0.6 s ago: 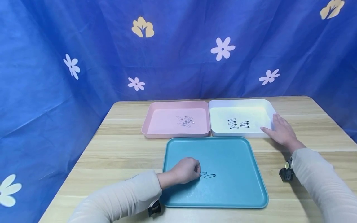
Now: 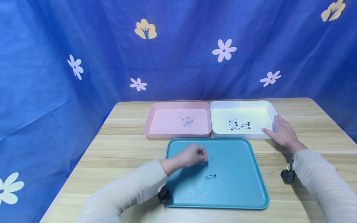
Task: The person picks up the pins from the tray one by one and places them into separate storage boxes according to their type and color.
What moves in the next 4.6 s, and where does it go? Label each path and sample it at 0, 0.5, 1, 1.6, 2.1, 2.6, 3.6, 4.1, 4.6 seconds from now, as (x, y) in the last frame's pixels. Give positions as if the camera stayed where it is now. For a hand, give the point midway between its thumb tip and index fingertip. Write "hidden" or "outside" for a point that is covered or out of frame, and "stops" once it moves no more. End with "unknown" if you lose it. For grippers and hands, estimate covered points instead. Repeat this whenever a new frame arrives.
black safety pin: (210, 159) (226, 134) (239, 121) (243, 121) stops
left hand: (196, 160) (213, 136) (227, 124) (230, 122) (230, 120) (233, 122) (216, 134) (211, 152) (204, 165)

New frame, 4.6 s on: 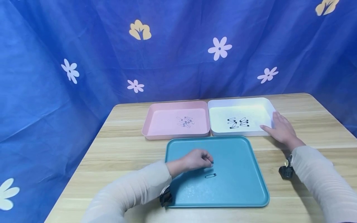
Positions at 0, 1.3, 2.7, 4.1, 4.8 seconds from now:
black safety pin: (210, 175) (214, 179) (232, 124) (235, 127) (234, 127)
left hand: (203, 165) (201, 179) (221, 125) (225, 118) (222, 117)

